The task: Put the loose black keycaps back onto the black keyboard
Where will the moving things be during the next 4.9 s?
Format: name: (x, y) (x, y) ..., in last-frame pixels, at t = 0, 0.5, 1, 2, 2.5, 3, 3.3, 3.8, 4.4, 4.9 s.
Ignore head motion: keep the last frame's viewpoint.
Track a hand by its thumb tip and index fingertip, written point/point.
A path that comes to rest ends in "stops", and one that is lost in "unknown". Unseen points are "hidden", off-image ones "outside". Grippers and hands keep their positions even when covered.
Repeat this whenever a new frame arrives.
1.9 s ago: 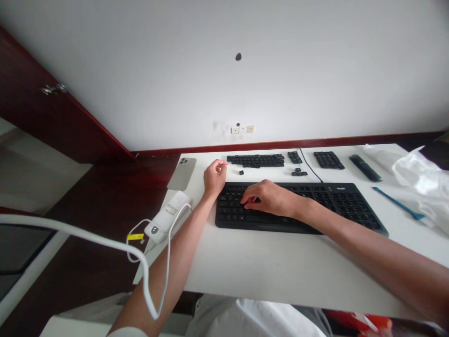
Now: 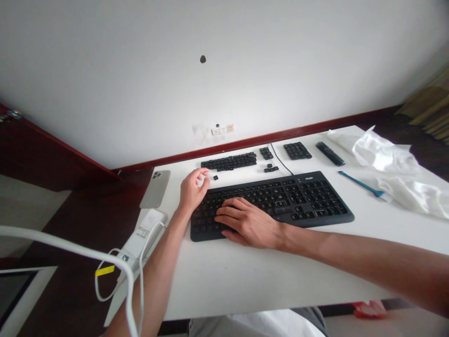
black keycap: (215, 178) (216, 177) (221, 179) (234, 182) (232, 184) (225, 212) stops
left hand: (207, 179)/(209, 172) (212, 182)/(217, 178) (210, 180)/(215, 178) (205, 174)/(208, 173) (201, 177)/(204, 175) stops
right hand: (224, 234)/(215, 221) (224, 231)/(215, 222) (228, 218)/(218, 213) (236, 184)/(231, 178) (234, 187)/(231, 181) (227, 214)/(222, 214) stops

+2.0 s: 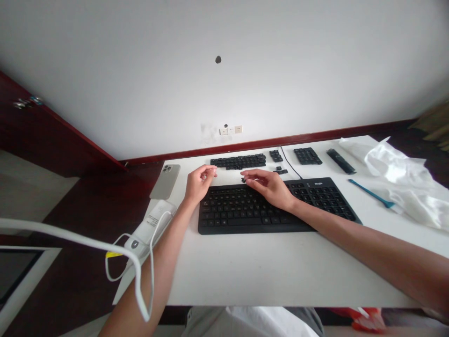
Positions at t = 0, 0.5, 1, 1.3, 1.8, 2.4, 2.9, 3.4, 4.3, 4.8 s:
black keycap: (243, 180) (242, 182) (232, 208) (232, 210) (231, 209) (232, 209) (232, 209) (232, 207) hidden hidden
right hand: (247, 181)/(241, 176) (244, 184)/(241, 179) (235, 210)/(231, 210) (235, 210)/(231, 211) (235, 210)/(231, 214) (236, 210)/(230, 211) (236, 209)/(231, 211) (236, 208)/(230, 209) (237, 214)/(233, 216) (236, 217)/(239, 221)

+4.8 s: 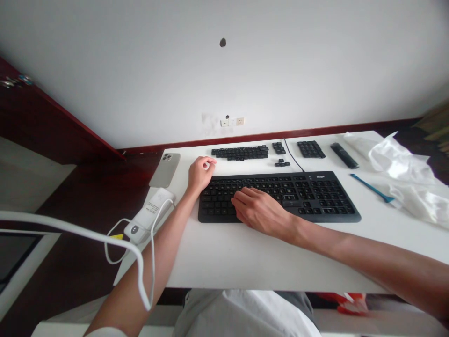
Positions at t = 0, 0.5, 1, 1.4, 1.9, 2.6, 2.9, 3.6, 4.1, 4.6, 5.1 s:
black keycap: hidden hidden hidden hidden (228, 159) (228, 161) (229, 163) (235, 168) (236, 167) (265, 146) (283, 138)
right hand: (237, 207)/(240, 211) (234, 207)/(230, 205) (233, 208)/(226, 203) (245, 157)/(231, 156) (238, 160)/(227, 158) (237, 160)/(227, 159) (234, 163)/(228, 163) (237, 162)/(236, 166) (239, 168)/(234, 169) (264, 150)/(257, 154) (281, 141)/(276, 143)

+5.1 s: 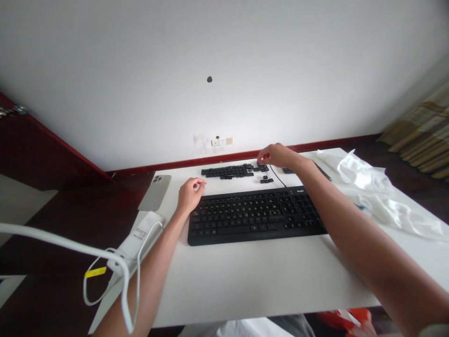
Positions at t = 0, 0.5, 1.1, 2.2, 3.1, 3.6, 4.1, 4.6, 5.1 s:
black keycap: hidden (251, 169) (231, 182) (232, 182) (227, 206) (226, 215) hidden hidden hidden
right hand: (263, 161)/(259, 162) (254, 168)/(251, 170) (235, 181)/(233, 184) (231, 182)/(230, 183) (234, 208)/(228, 207) (233, 215)/(227, 218) (231, 214)/(227, 215) (232, 218)/(227, 215) (232, 217)/(228, 208)

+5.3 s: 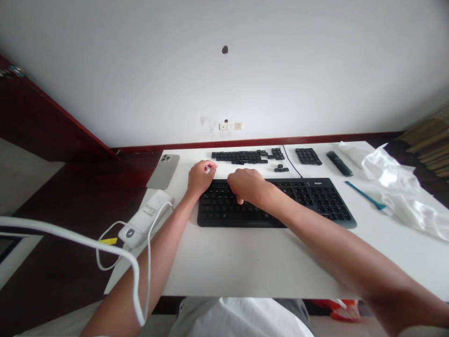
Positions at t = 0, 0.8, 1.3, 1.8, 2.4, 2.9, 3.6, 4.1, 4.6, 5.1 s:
black keycap: hidden hidden hidden (234, 162) (232, 166) (231, 166) (236, 167) (243, 179) (250, 192) (255, 193)
right hand: (243, 201)/(237, 194) (242, 202)/(240, 193) (243, 155)/(235, 154) (242, 159)/(233, 160) (239, 166)/(232, 165) (231, 169)/(231, 166) (240, 171)/(233, 167) (251, 186)/(242, 182) (254, 193)/(250, 196) (259, 195)/(254, 196)

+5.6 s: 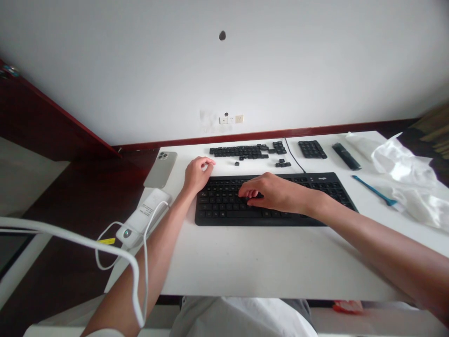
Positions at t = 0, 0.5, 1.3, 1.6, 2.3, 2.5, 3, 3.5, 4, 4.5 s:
black keycap: (237, 164) (237, 164) (237, 164) (237, 164) (237, 164) (237, 164) (237, 164) (237, 164) (236, 163) (247, 164)
left hand: (211, 164)/(215, 166) (211, 165)/(215, 166) (211, 165)/(215, 166) (211, 164)/(215, 166) (211, 164)/(214, 165) (212, 162)/(217, 164) (256, 224)/(259, 204) (254, 221)/(252, 205) (253, 222)/(250, 203) (248, 223)/(249, 203)
right hand: (251, 202)/(240, 201) (249, 200)/(239, 200) (251, 199)/(247, 206) (255, 209)/(251, 217) (255, 192)/(257, 199) (251, 178)/(246, 179) (252, 179)/(245, 178) (250, 179)/(245, 178) (239, 167)/(234, 164) (248, 164)/(245, 162)

